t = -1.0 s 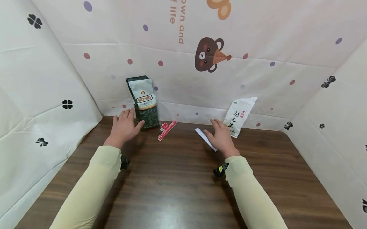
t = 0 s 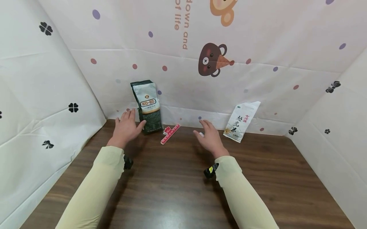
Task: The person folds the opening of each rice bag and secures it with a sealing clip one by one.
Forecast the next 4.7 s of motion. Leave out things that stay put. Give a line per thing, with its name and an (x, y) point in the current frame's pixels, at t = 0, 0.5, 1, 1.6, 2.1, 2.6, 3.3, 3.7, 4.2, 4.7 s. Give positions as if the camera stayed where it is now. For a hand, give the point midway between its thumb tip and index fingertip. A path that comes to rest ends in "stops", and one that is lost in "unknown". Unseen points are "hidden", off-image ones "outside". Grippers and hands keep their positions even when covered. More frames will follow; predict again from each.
left hand: (139, 115) (138, 113) (137, 111) (137, 109) (136, 106) (136, 103) (135, 97) (135, 93) (136, 89) (141, 86)

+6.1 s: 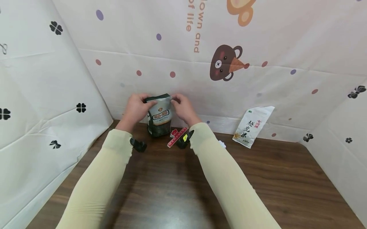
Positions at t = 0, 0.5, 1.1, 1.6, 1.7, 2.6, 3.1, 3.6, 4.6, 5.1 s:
green and white KO-KO rice bag: (159, 116) (158, 117) (161, 123) (171, 127) (173, 128) (195, 136) (199, 138) stops
left hand: (156, 101) (152, 96) (157, 99) (168, 101) (170, 102) (194, 111) (200, 114) (200, 114) (210, 117) (208, 115)
right hand: (170, 99) (169, 97) (173, 102) (184, 105) (187, 105) (211, 115) (216, 118) (215, 119) stops

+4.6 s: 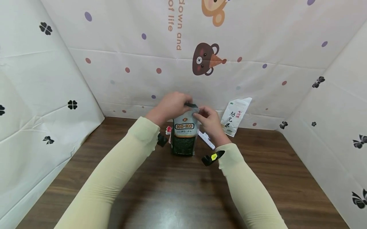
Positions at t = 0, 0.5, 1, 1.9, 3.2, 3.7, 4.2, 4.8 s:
left hand: (192, 108) (191, 107) (187, 106) (187, 113) (185, 107) (184, 107) stops

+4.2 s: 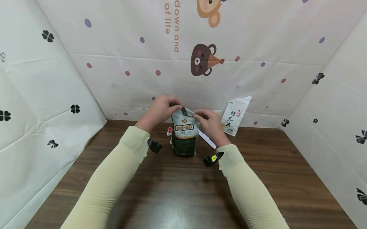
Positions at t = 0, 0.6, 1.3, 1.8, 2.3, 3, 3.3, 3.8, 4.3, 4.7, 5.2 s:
right hand: (195, 114) (195, 115) (198, 114) (205, 113) (212, 118) (211, 124) (211, 127) (209, 131) (210, 135) (211, 136) (212, 132)

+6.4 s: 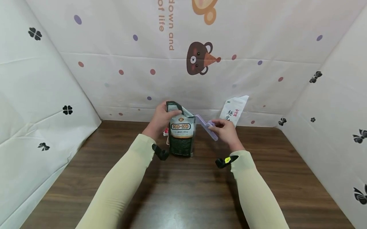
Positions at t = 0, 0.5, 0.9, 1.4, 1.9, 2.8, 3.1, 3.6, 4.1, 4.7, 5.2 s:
lavender sealing clip: (208, 127) (206, 126) (206, 126) (206, 125) (205, 126) (201, 125) (200, 124) (197, 122) (194, 120) (191, 118) (189, 116)
right hand: (211, 125) (210, 125) (212, 124) (213, 123) (212, 125) (208, 123) (206, 122) (204, 120) (201, 117) (197, 115) (194, 113)

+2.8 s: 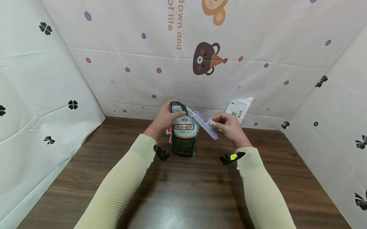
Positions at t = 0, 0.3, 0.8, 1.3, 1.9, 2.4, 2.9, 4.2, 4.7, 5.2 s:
lavender sealing clip: (206, 125) (205, 124) (202, 122) (199, 119) (196, 117) (195, 116) (192, 115) (190, 114) (191, 112) (192, 111)
left hand: (184, 109) (184, 110) (184, 110) (184, 110) (185, 111) (185, 111) (186, 112) (187, 112) (184, 112) (179, 121)
right hand: (212, 123) (211, 122) (208, 120) (205, 117) (202, 115) (200, 113) (197, 111) stops

